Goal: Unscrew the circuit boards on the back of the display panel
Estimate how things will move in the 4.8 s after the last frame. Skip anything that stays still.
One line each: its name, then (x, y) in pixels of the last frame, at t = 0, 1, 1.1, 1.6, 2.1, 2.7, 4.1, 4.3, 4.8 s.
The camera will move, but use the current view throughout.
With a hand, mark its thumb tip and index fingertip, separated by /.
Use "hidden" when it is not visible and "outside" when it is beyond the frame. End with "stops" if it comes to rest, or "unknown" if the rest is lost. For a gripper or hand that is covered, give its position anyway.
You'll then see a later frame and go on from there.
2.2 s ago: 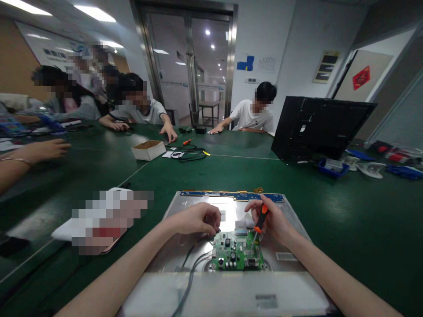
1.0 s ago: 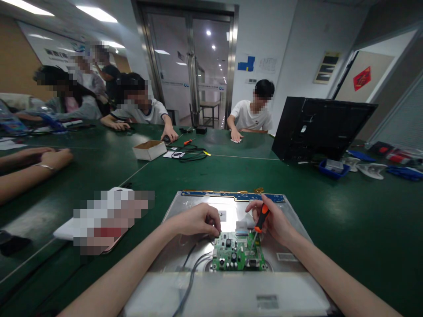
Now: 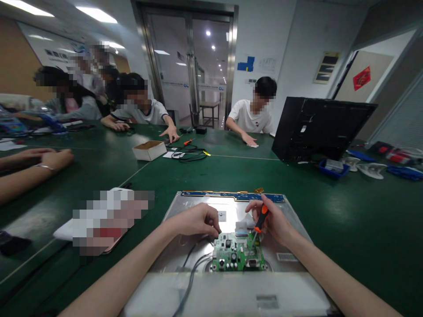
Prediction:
orange and black screwdriver: (260, 222) (260, 228) (259, 232) (260, 228) (252, 185) (243, 190) (231, 204) stops
right hand: (259, 194)/(248, 213) (254, 197)/(240, 219) (252, 199)/(239, 221) (257, 196)/(242, 218) (248, 183)/(249, 186) (241, 184)/(252, 175) (227, 204)/(231, 183) (226, 204)/(230, 181) (223, 207)/(227, 184)

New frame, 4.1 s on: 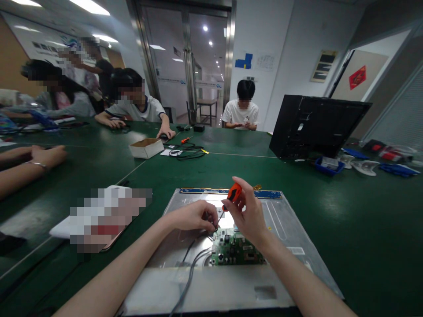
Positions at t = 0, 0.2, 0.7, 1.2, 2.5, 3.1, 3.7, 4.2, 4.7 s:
right hand: (226, 200)/(230, 179) (225, 200)/(229, 177) (223, 203)/(226, 180) (221, 205)/(224, 183) (220, 208)/(220, 185) stops

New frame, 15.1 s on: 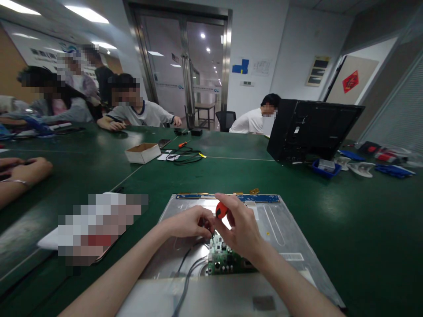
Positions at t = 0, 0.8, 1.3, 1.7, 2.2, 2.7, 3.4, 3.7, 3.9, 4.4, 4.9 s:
right hand: (215, 216)/(213, 197) (216, 218)/(214, 192) (216, 215)/(213, 198) (220, 214)/(215, 192) (219, 215)/(216, 195) (217, 214)/(213, 197) (217, 213)/(213, 195) (221, 214)/(215, 189) (221, 212)/(216, 193) (219, 211)/(219, 196) (218, 215)/(214, 194)

